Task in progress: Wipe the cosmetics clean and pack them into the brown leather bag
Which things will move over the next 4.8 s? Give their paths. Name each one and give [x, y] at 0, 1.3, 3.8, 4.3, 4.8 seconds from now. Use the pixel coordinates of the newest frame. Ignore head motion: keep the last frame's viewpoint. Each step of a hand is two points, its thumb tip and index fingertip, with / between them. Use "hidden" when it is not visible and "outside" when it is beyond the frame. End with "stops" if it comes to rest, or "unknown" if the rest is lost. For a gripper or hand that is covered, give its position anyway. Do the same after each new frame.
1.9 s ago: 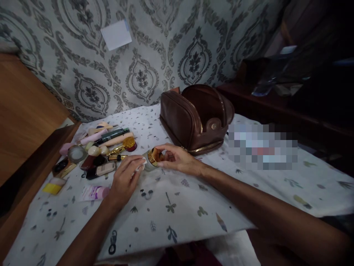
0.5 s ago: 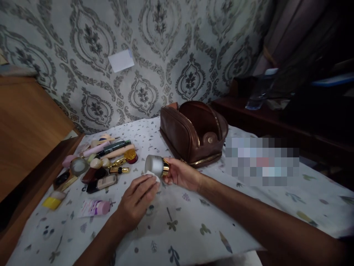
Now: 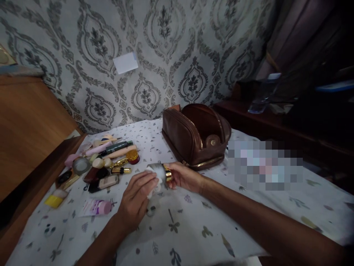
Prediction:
frosted jar with gold lid: [160, 174] [153, 170] hidden hidden [192, 121]
crumpled white wipe: [153, 182] [137, 176] hidden hidden [160, 177]
left hand: [146, 191]/[159, 181] [140, 173]/[140, 171] unknown
right hand: [163, 165]/[164, 176] [159, 179]/[153, 161] unknown

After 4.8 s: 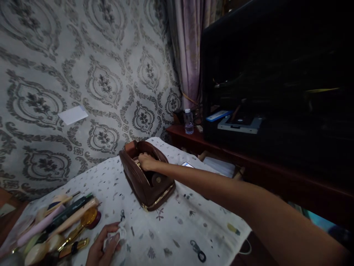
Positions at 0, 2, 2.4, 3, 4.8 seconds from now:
right hand: [136, 166]/[138, 163] [136, 165]/[139, 161] [133, 168]/[136, 163] [155, 200]/[150, 191] [104, 260]/outside

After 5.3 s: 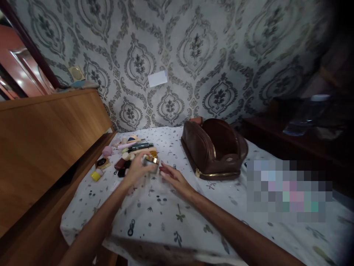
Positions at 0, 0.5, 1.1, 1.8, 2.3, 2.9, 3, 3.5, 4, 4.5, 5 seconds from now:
frosted jar with gold lid: [152, 163] [168, 173] [168, 174] [171, 176] [171, 177] [170, 180] stops
left hand: [153, 163]/[149, 154] [155, 169]/[160, 163] [159, 168]/[161, 167] [159, 171]/[161, 169] [159, 171]/[162, 170] [160, 171]/[163, 170] [160, 171]/[163, 170] [161, 170]/[165, 169] [162, 172]/[166, 170] [164, 175]/[167, 173] [161, 170]/[162, 171]
right hand: [161, 172]/[158, 165] [164, 180]/[164, 165] [168, 184]/[165, 167] [173, 185]/[168, 167] [172, 188]/[168, 172] [171, 192]/[164, 173] [171, 192]/[164, 173] [169, 192]/[164, 173] stops

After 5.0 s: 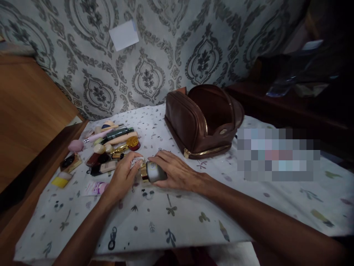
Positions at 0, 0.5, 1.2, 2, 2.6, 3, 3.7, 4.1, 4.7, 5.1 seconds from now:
frosted jar with gold lid: [153, 172] [152, 173] [152, 174] [155, 164] [156, 157] [154, 160] [161, 167] [161, 171] [157, 183] [159, 174]
crumpled white wipe: [137, 163] [139, 167] [137, 166] [141, 169] [143, 167] [138, 168] [140, 170] [138, 173] [145, 174] [148, 174]
left hand: [141, 160]/[143, 161] [139, 163]/[146, 167] [144, 162]/[145, 164] [137, 171]/[149, 165] [137, 171]/[153, 165] [134, 172]/[150, 166] [139, 172]/[147, 168] [141, 171]/[145, 167] [147, 172]/[152, 170] [147, 175]/[156, 172]
right hand: [153, 184]/[148, 163] [154, 185]/[150, 167] [154, 184]/[149, 166] [152, 173]/[154, 159] [152, 166]/[157, 157] [158, 154]/[152, 158] [167, 165]/[153, 162] [168, 176]/[152, 166] [159, 200]/[149, 180] [155, 190]/[153, 175]

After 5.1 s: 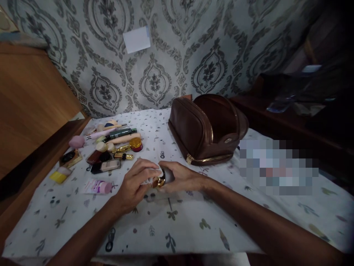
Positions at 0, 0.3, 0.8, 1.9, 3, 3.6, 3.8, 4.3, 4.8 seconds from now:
frosted jar with gold lid: [163, 177] [161, 173] [163, 168] [163, 163] [159, 169] [159, 172] [159, 171] [161, 168] [162, 165]
crumpled white wipe: [153, 176] [148, 173] [152, 178] [151, 171] [143, 165] [143, 168] [146, 170] [149, 173] [144, 172]
left hand: [152, 177]/[162, 175] [150, 170]/[156, 168] [150, 179]/[162, 176] [153, 171]/[158, 166] [145, 164]/[149, 158] [146, 167]/[149, 161] [146, 170]/[152, 163] [142, 176]/[159, 169] [140, 174]/[153, 170]
right hand: [159, 193]/[156, 177] [158, 189]/[158, 174] [157, 181]/[160, 170] [156, 176]/[158, 153] [155, 180]/[155, 163] [158, 177]/[152, 158] [159, 173]/[154, 158] [160, 165]/[154, 154] [164, 160]/[157, 152]

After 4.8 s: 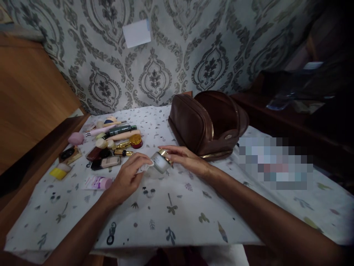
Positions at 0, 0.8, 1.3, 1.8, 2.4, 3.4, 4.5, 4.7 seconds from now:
frosted jar with gold lid: [162, 161] [159, 164] [160, 160] [156, 161] [158, 161] [161, 167] [156, 166] [157, 164]
left hand: [140, 170]/[153, 166] [144, 169]/[159, 164] [141, 172]/[156, 169] [139, 167]/[153, 161] [141, 171]/[157, 168] [148, 172]/[163, 165] [144, 169]/[157, 163] [144, 172]/[158, 168]
right hand: [164, 156]/[157, 148] [158, 165]/[153, 152] [161, 156]/[155, 146] [160, 162]/[154, 147] [161, 159]/[156, 148] [158, 162]/[156, 159] [159, 168]/[153, 154] [159, 162]/[154, 151]

